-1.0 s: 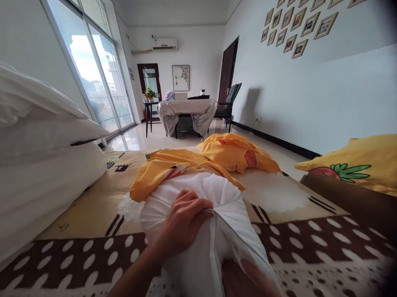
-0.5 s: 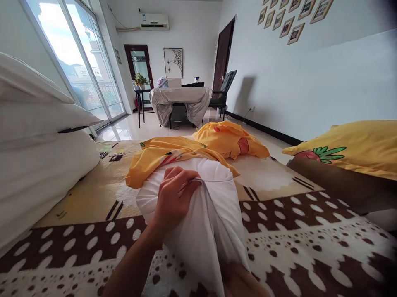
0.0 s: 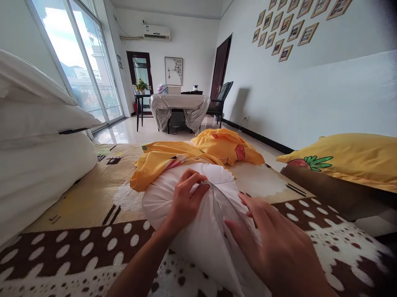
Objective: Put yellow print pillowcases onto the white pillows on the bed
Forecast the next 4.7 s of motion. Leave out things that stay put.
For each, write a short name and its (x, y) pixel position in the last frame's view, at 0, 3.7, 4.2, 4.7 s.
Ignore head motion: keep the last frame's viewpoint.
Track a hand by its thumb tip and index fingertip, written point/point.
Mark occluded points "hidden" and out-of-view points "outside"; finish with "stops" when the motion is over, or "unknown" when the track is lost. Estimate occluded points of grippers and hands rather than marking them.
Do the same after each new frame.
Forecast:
white pillow: (198, 227) (207, 202) stops
empty yellow print pillowcase: (176, 158) (191, 161) stops
left hand: (207, 184)/(208, 186) (162, 165)/(165, 167) (159, 162)/(156, 163) (189, 176)/(190, 176)
right hand: (231, 222)/(235, 206) (219, 182)/(225, 190) stops

